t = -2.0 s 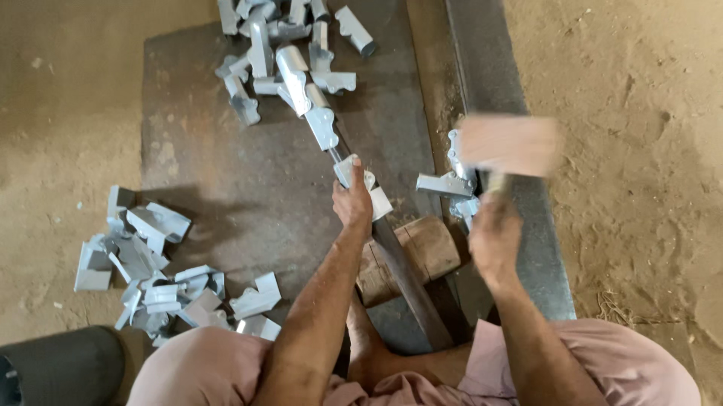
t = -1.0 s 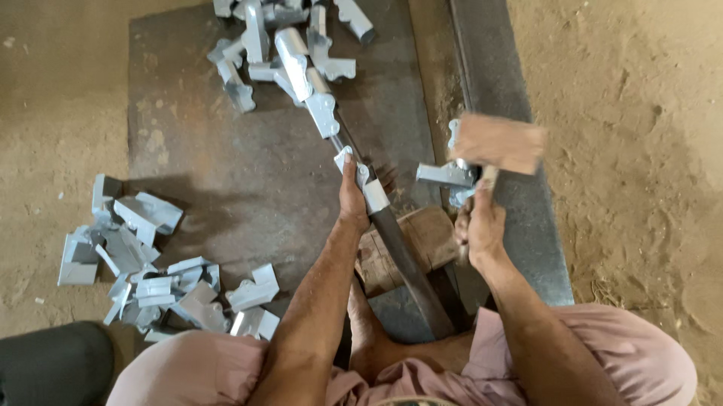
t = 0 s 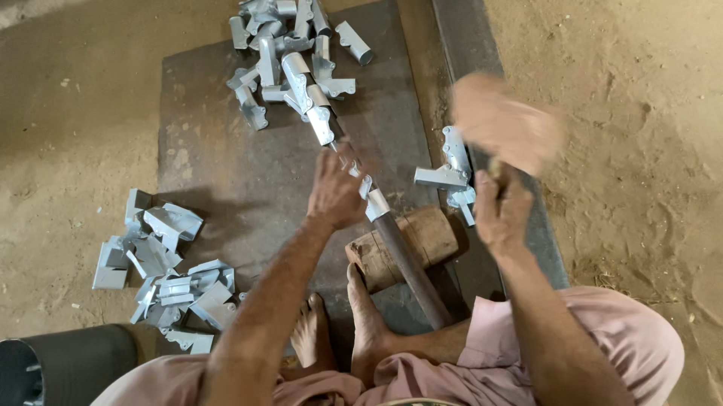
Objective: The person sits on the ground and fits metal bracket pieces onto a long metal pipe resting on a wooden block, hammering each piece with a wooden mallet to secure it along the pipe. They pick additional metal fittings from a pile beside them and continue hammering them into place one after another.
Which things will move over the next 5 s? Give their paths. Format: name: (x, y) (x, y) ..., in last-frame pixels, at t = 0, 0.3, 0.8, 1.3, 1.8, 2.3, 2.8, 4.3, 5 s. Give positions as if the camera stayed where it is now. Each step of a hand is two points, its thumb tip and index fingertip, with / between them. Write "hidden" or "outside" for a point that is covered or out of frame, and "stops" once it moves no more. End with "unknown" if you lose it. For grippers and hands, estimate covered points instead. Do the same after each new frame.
wooden mallet: (504, 130) (497, 133) (421, 140) (394, 159) (454, 130) (389, 159) (406, 152) (406, 166) (435, 173)
silver metal bracket: (369, 194) (352, 186) (356, 191) (371, 199) (368, 194) (362, 193) (364, 189) (311, 93) (311, 93)
left hand: (364, 199)/(373, 163) (379, 214)/(390, 205) (347, 165)/(344, 170) (336, 155)/(333, 180) (330, 161)/(354, 175) (332, 166)/(355, 173) (359, 164)/(375, 160) (328, 305)/(320, 294) (177, 192)/(154, 199)
right hand: (487, 175)/(482, 182) (490, 186)/(504, 193) (427, 195)/(428, 208) (411, 198)/(420, 207) (430, 197)/(426, 209) (413, 201)/(416, 210) (420, 208)/(426, 214) (410, 218)/(420, 216) (445, 221)/(453, 221)

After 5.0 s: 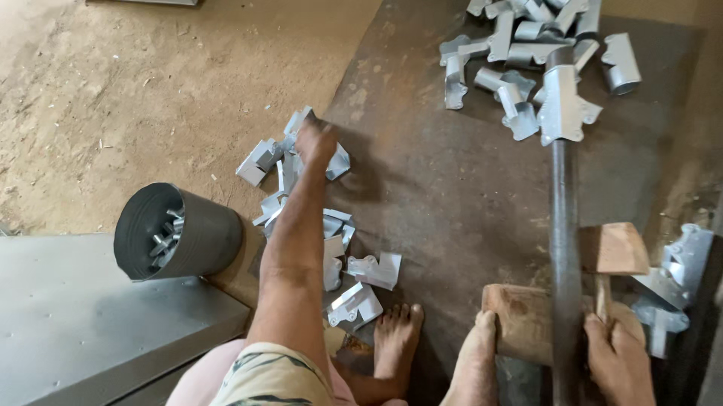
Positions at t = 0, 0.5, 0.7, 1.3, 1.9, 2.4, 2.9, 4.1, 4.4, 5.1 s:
wooden mallet: (612, 257) (613, 269) (600, 257) (691, 308) (655, 304) outside (599, 258) (643, 274) (624, 270) (594, 263)
silver metal bracket: (316, 150) (383, 178) (365, 153) (551, 202) (555, 208) (550, 210) (541, 212) (538, 229) (532, 229) (522, 236)
silver metal bracket: (338, 161) (386, 148) (394, 155) (369, 143) stops
left hand: (335, 124)/(313, 119) (381, 168)/(362, 173) (367, 157)/(340, 144) (564, 196)/(519, 178) (558, 203)/(532, 195) (550, 186)/(505, 182) (533, 184)/(502, 195) (505, 193)/(531, 210) (499, 190)/(526, 209) (494, 194)/(520, 212)
right hand: (590, 316)/(598, 320) (594, 335)/(603, 349) (579, 318)/(584, 330) (665, 354)/(676, 359) (624, 347)/(630, 347) (670, 359)/(665, 353) (592, 319)/(606, 315) (652, 322)/(600, 338) (642, 317)/(597, 339) (597, 307)/(577, 338)

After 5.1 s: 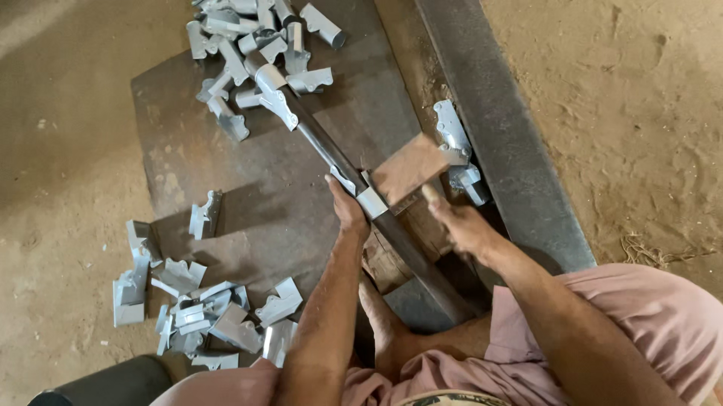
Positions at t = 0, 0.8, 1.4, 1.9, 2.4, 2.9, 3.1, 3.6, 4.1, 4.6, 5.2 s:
wooden mallet: (411, 174) (487, 143) (472, 145) (428, 138) (398, 148) (404, 134) (380, 152) (425, 120) (372, 157) (420, 151) (412, 168)
silver metal bracket: (359, 193) (367, 186) (333, 196) (338, 197) (360, 186) (358, 189) (358, 193) (354, 181) (359, 182) (358, 182) (318, 139)
left hand: (327, 176)/(358, 171) (357, 209)/(371, 196) (361, 215)/(374, 200) (310, 168)/(325, 172) (317, 154)/(326, 174) (317, 159)/(337, 170) (314, 161)/(333, 175) (328, 165)/(359, 163) (359, 154)/(373, 153) (355, 165)/(382, 179) (229, 207)/(207, 188)
right hand: (434, 201)/(444, 230) (465, 166)/(461, 181) (451, 171)/(452, 188) (420, 185)/(422, 199) (400, 202)/(414, 205) (415, 193)/(415, 198) (411, 190)/(414, 192) (421, 189)/(425, 192) (411, 202)/(424, 206) (433, 199)/(443, 196) (434, 214)/(438, 201)

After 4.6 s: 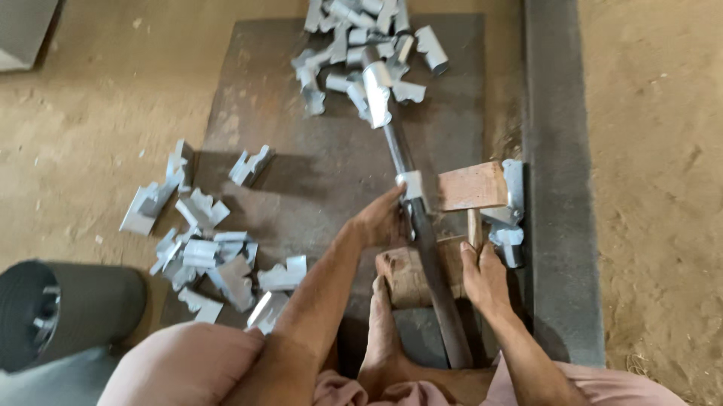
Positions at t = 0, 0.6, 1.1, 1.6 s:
wooden mallet: (471, 193) (457, 205) (447, 206) (515, 174)
silver metal bracket: (411, 194) (394, 141) stops
silver metal bracket: (250, 166) (262, 154) (291, 159) (417, 209)
left hand: (408, 179)/(426, 202) (271, 165)/(260, 139) (289, 175)/(280, 171) (406, 213)/(402, 195)
right hand: (465, 241)/(473, 243) (461, 254)/(467, 245) (454, 254)/(464, 251) (497, 245)/(499, 247)

